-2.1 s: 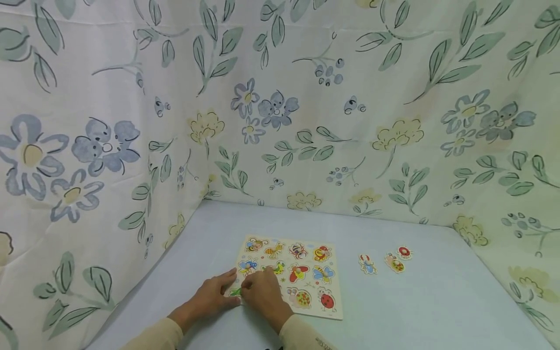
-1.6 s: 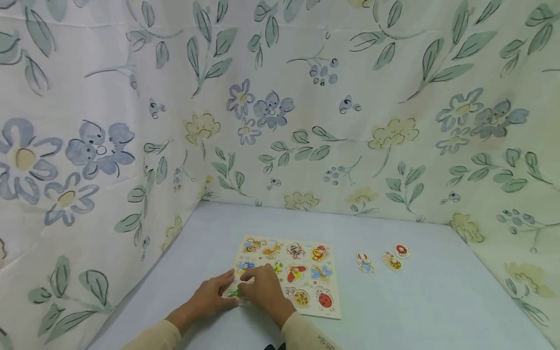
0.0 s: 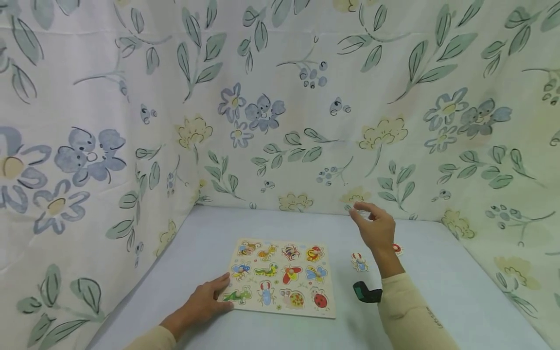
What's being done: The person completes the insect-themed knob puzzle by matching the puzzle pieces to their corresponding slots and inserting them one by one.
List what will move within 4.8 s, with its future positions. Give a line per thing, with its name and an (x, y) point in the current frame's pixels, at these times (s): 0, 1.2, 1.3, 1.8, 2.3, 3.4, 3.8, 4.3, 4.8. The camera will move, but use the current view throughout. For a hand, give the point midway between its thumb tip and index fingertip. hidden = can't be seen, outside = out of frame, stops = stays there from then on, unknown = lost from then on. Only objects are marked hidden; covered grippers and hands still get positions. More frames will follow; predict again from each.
blue stag beetle puzzle piece: (359, 262) (359, 262) (359, 262) (359, 261) (359, 258) (316, 238) (298, 235) (274, 248) (264, 270)
right hand: (354, 209) (363, 255) (362, 257) (361, 261) (363, 257) (319, 237) (299, 237) (275, 251) (263, 270)

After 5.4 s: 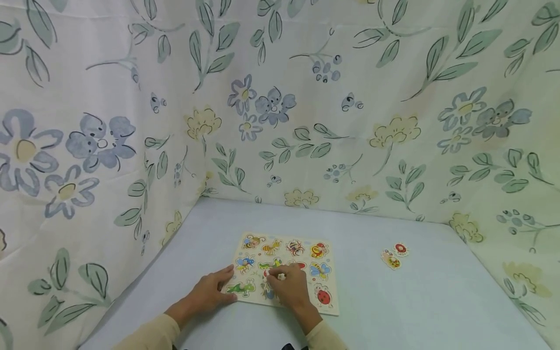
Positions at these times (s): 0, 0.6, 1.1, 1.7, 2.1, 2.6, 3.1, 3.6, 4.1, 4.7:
right hand: (267, 276) (266, 280) (266, 284) (267, 285) (270, 277) (309, 239) (363, 225) (402, 232) (400, 249) (396, 259)

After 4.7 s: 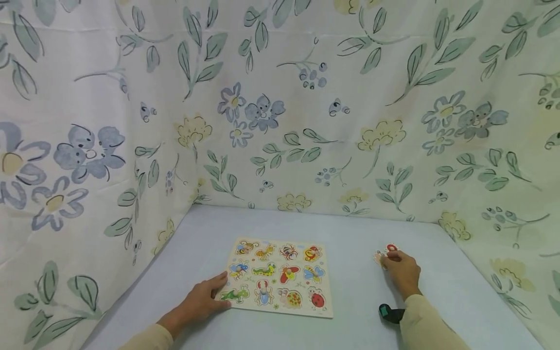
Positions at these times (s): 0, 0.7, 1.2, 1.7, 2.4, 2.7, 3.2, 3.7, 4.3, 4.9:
yellow snail puzzle piece: (382, 259) (378, 254) (361, 249) (339, 248) (306, 261) (295, 272) (291, 287) (287, 297) stops
right hand: (387, 259) (386, 253) (368, 248) (346, 248) (308, 262) (299, 271) (292, 285) (288, 296) (287, 299) (291, 290)

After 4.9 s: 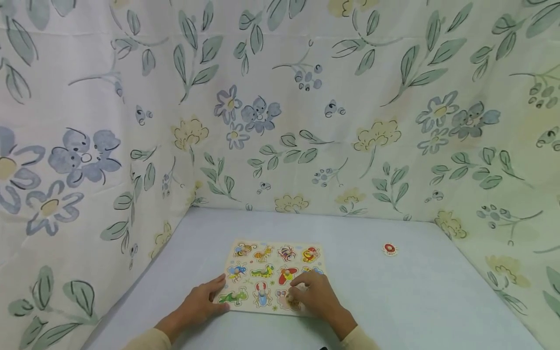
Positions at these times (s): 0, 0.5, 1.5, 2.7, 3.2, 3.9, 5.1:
red ladybug puzzle piece: (390, 248) (390, 248) (390, 248) (388, 247) (384, 249) (376, 246) (324, 264)
right hand: (289, 291) (310, 255) (385, 224) (392, 248) (391, 248) (377, 245) (322, 261)

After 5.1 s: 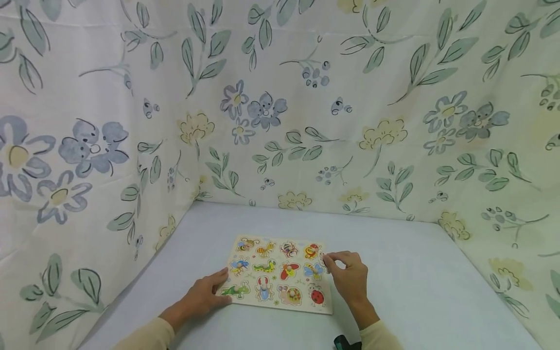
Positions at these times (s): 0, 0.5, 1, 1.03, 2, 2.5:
red ladybug puzzle piece: (327, 262) (317, 278) (313, 289) stops
right hand: (325, 259) (315, 274) (312, 288) (312, 288) (311, 295) (312, 296)

